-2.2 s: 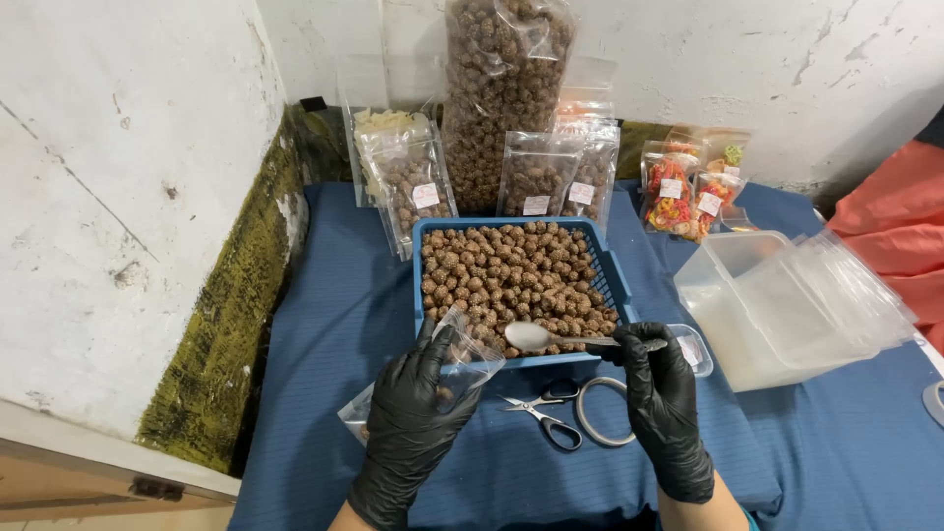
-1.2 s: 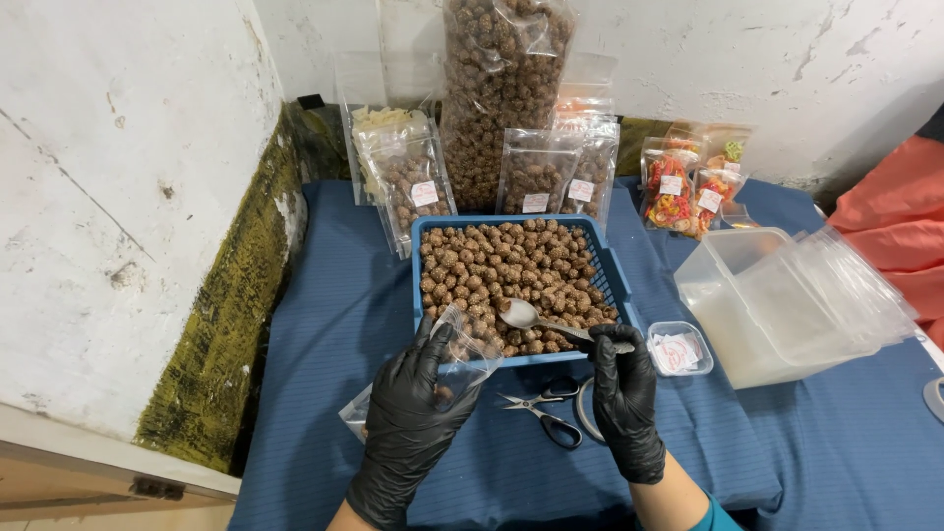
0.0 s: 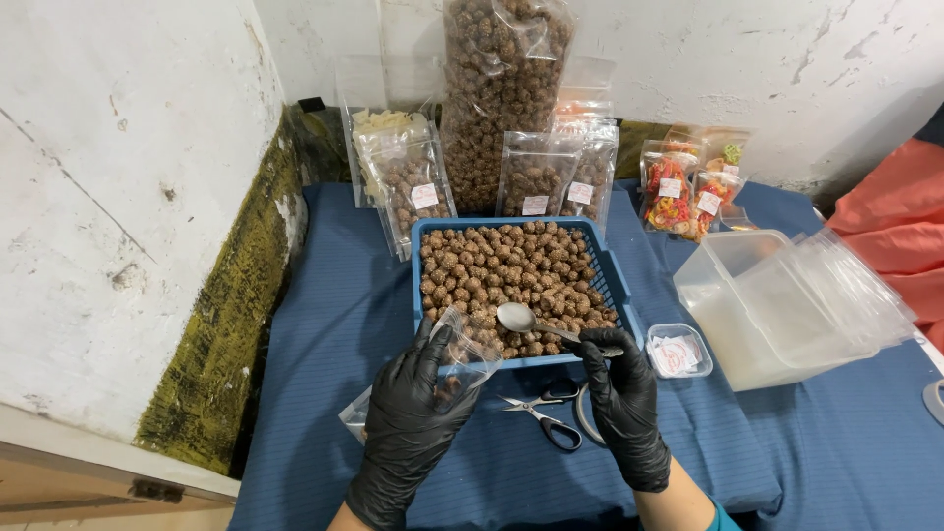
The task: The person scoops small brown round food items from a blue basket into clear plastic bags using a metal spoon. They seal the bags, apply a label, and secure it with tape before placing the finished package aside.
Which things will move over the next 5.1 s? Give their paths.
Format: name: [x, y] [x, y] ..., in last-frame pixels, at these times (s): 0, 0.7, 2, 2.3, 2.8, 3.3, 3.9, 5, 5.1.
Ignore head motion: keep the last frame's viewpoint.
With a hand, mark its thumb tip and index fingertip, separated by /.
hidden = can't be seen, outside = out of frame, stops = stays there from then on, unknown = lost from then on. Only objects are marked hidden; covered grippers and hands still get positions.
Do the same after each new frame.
metal spoon: [552, 329] [547, 321] [561, 319] [565, 318] [559, 318] [533, 355] [595, 318] [549, 340] [529, 347]
left hand: [458, 371]/[446, 328] [455, 372]/[446, 328] [476, 378]/[446, 326] [472, 378]/[445, 327] [461, 378]/[448, 328] [475, 380]/[445, 327] [468, 378]/[446, 327] [483, 381]/[445, 326] [483, 380]/[444, 327]
right hand: [589, 348]/[588, 338] [588, 352]/[586, 339] [601, 343]/[599, 334] [591, 346]/[587, 337] [600, 342]/[601, 332] [589, 390]/[579, 378] [628, 329]/[621, 321] [609, 366]/[597, 348] [594, 380]/[583, 361]

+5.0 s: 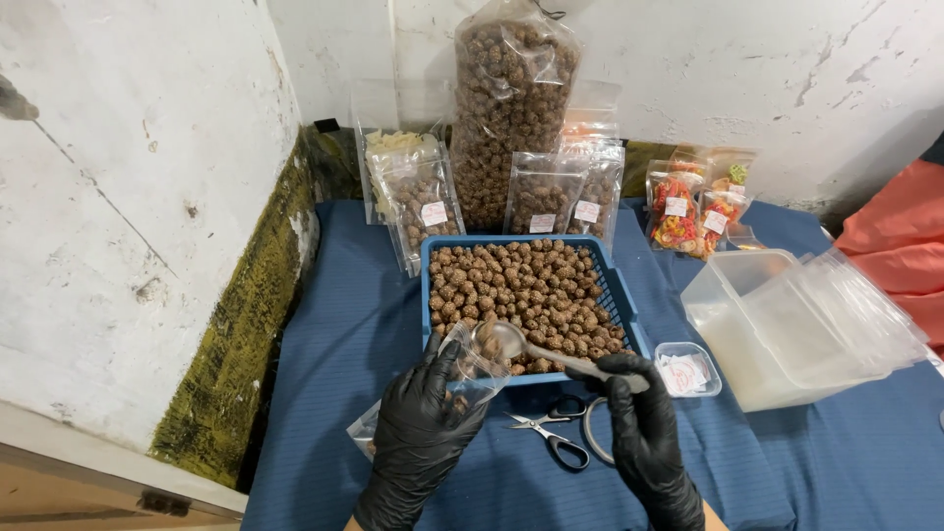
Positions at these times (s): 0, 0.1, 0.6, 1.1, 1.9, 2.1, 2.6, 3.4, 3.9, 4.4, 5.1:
metal spoon: [556, 357] [536, 364] [583, 318] [581, 325] [538, 366] [572, 327] [597, 283] [613, 299] [609, 313] [613, 310] [527, 387]
right hand: [616, 383]/[604, 366] [601, 398]/[590, 379] [628, 342]/[616, 331] [621, 344]/[610, 332] [607, 393]/[591, 375] [631, 367]/[620, 344] [623, 325]/[615, 300] [638, 333]/[628, 312] [656, 331]/[642, 317] [672, 330]/[655, 320] [565, 411]/[551, 407]

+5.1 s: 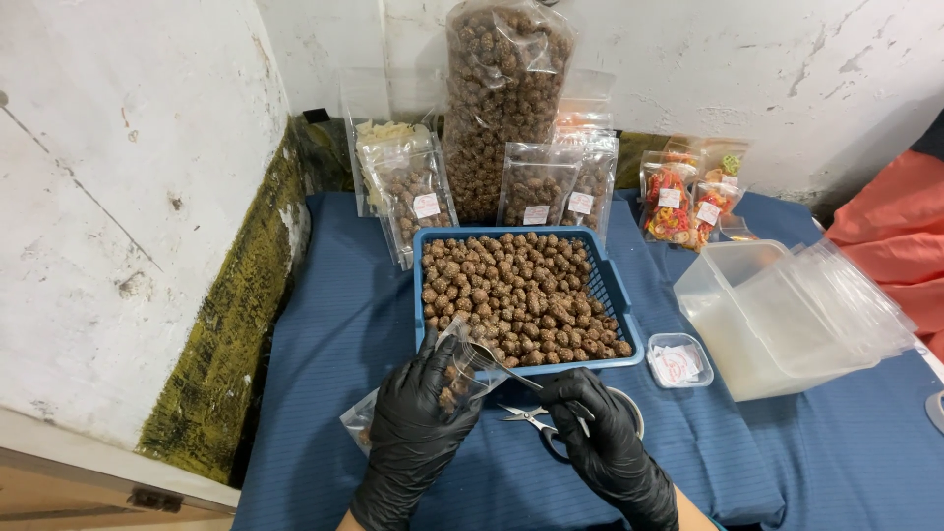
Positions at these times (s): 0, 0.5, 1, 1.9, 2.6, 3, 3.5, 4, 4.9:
metal spoon: [522, 379] [625, 323] [589, 316] [579, 318] [597, 327] [577, 326] [578, 313] [538, 354] [581, 309]
right hand: [559, 403]/[546, 398] [665, 333]/[651, 325] [630, 333]/[615, 321] [639, 338]/[613, 322] [639, 344]/[626, 331] [618, 338]/[599, 324] [635, 334]/[612, 319] [607, 386]/[583, 364] [622, 332]/[606, 320]

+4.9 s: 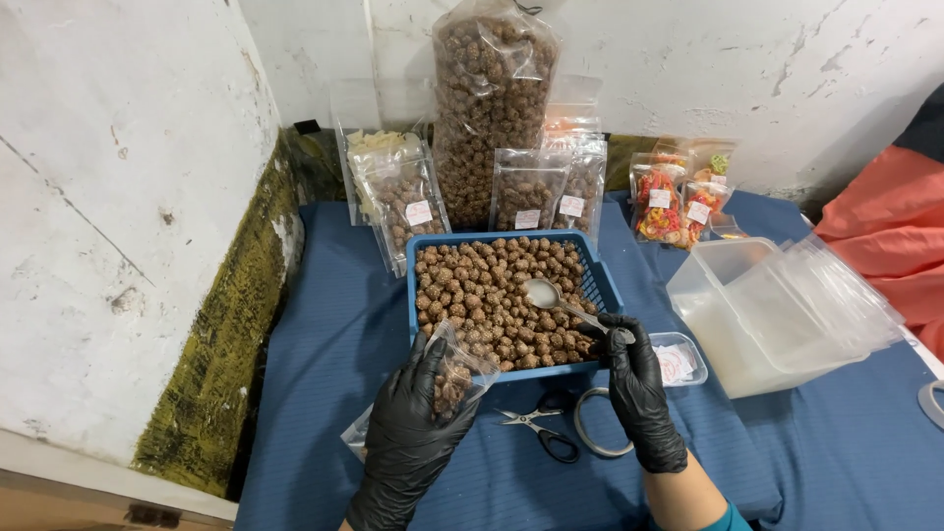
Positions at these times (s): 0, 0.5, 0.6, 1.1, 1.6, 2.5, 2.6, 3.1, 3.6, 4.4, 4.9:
metal spoon: [574, 311] [575, 313] [570, 314] [534, 351] [573, 326] [553, 325] [553, 322] [531, 358] [569, 321] [559, 322] [559, 322]
clear zip pouch of brown balls: [437, 392] [436, 392] [435, 392] [438, 391] [438, 392] [437, 391] [437, 391] [438, 392] [437, 383] [481, 399] [524, 371]
left hand: [478, 397]/[438, 340] [479, 397]/[438, 340] [479, 395]/[438, 339] [481, 391]/[441, 336] [479, 398]/[440, 338] [479, 398]/[437, 341] [478, 399]/[441, 339] [480, 396]/[439, 340] [475, 397]/[381, 337] [471, 419]/[390, 341] [516, 441]/[503, 385]
right hand: [614, 333]/[598, 322] [627, 334]/[605, 323] [631, 337]/[608, 323] [605, 376]/[576, 363] [615, 345]/[599, 331] [609, 339]/[584, 326] [612, 338]/[588, 324] [604, 375]/[574, 359] [624, 335]/[607, 326] [522, 420]/[516, 386] [563, 379]/[562, 342]

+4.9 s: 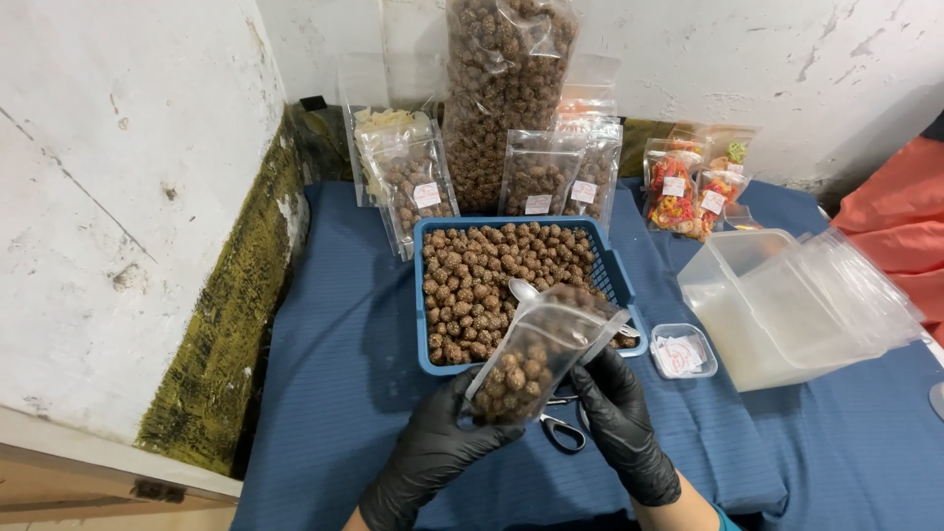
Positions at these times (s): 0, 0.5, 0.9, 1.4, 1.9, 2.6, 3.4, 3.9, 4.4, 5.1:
clear zip pouch of brown balls: [533, 358] [526, 344] [519, 362] [526, 354] [496, 373] [508, 359] [514, 363] [516, 364] [489, 383] [488, 395]
left hand: [523, 429]/[511, 372] [517, 404]/[521, 374] [512, 411]/[503, 374] [511, 417]/[502, 371] [510, 410]/[494, 355] [507, 412]/[498, 364] [507, 416]/[501, 370] [507, 410]/[500, 364] [495, 395]/[474, 341] [487, 384]/[456, 333]
right hand: [572, 367]/[571, 330] [533, 405]/[526, 357] [529, 415]/[519, 377] [525, 420]/[521, 377] [500, 417]/[495, 389] [529, 403]/[527, 371] [539, 400]/[538, 368] [536, 406]/[540, 367] [507, 411]/[502, 385] [510, 414]/[507, 397]

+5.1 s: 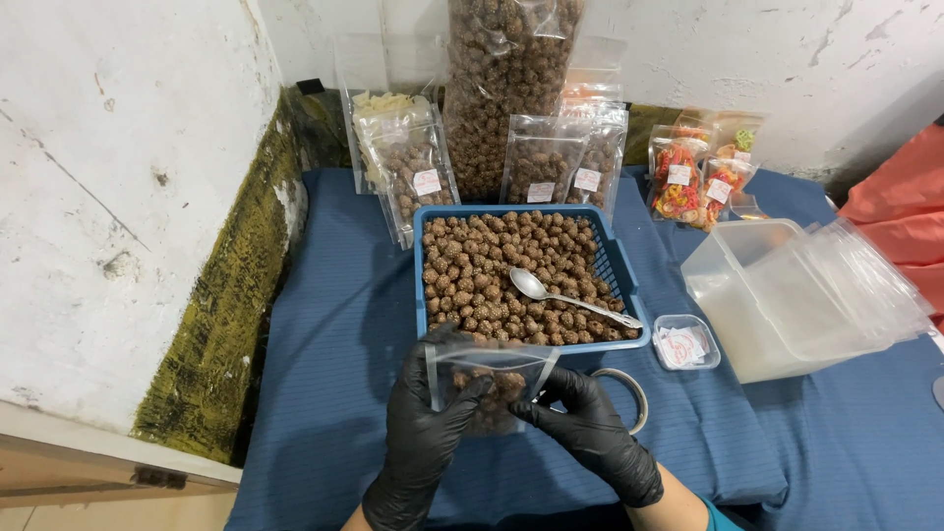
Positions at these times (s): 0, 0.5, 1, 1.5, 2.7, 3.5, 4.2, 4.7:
metal spoon: [571, 301] [571, 301] [569, 299] [573, 295] [614, 296] [564, 322] [590, 293] [583, 295]
clear zip pouch of brown balls: [488, 385] [489, 379] [439, 372] [446, 372] stops
left hand: [487, 375]/[455, 323] [539, 409]/[451, 329] [493, 379]/[442, 309] [495, 388]/[457, 309] [497, 389]/[463, 318] stops
right hand: [510, 404]/[507, 387] [491, 434]/[500, 378] [613, 320]/[623, 308] [610, 314]/[620, 302] [677, 298]/[659, 296] [643, 347]/[638, 325] [651, 303]/[630, 293] [653, 306]/[627, 296]

